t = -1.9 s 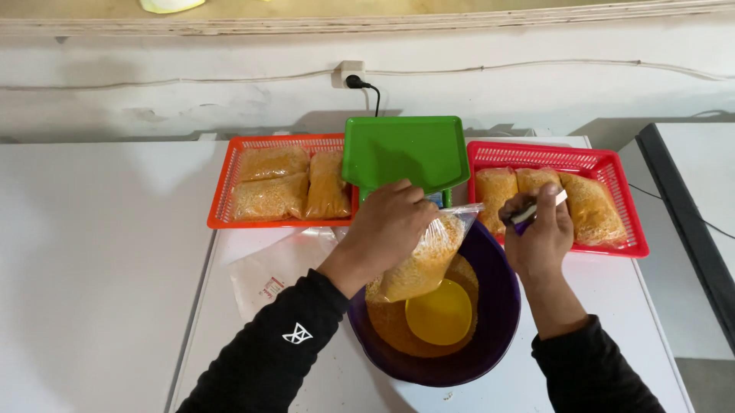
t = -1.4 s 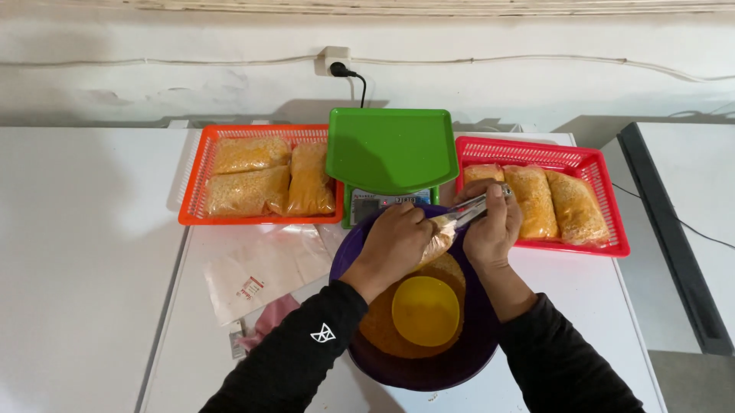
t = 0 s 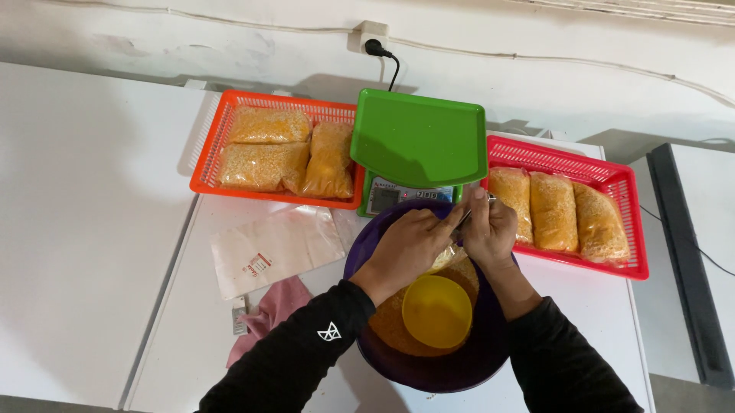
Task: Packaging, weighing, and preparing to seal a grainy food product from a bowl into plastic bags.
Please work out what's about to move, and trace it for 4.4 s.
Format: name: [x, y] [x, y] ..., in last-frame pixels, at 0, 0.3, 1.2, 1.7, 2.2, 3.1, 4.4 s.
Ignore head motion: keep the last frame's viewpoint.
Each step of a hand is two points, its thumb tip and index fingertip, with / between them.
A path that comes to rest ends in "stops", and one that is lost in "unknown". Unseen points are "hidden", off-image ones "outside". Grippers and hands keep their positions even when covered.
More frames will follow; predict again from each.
clear plastic bag of yellow grains: [443, 252] [449, 254] [442, 246] [453, 239] stops
small metal stapler: [469, 215] [469, 216] [471, 218] [475, 216] [498, 219] [481, 220] [478, 222]
left hand: [450, 235]/[467, 203] [453, 236]/[465, 198] [444, 232]/[445, 216] [458, 222]/[443, 232] [460, 223]/[445, 228] [458, 219]/[447, 224] [465, 229]/[456, 224]
right hand: [483, 191]/[469, 225] [478, 188]/[464, 214] [466, 232]/[470, 221] [471, 227]/[478, 217] [489, 227]/[484, 203] [480, 233]/[473, 223] [471, 231]/[472, 222]

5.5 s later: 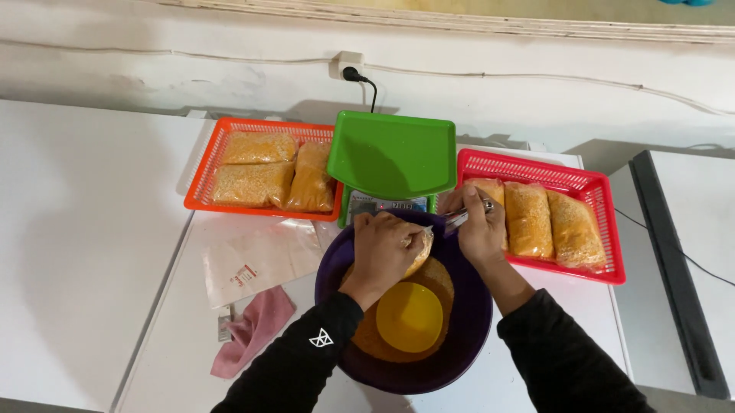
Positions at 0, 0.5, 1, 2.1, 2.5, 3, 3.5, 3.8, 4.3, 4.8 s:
small metal stapler: [467, 213] [447, 216] [445, 218] [447, 228] [455, 227] [463, 228] [417, 219] [421, 215] [416, 214] [423, 211]
left hand: [424, 235]/[421, 231] [426, 233]/[420, 230] [425, 235]/[418, 230] [422, 238]/[420, 234] [392, 242]/[390, 238] [394, 229]/[390, 226] [390, 231]/[388, 226] [394, 229]/[388, 227] [400, 227]/[394, 230] [401, 230]/[403, 222]
right hand: [470, 184]/[448, 209] [455, 188]/[434, 218] [453, 190]/[433, 220] [433, 239]/[430, 233] [442, 236]/[444, 230] [448, 238]/[447, 221] [414, 232]/[419, 223] [416, 225]/[427, 222] [410, 221]/[427, 224] [415, 216]/[420, 216]

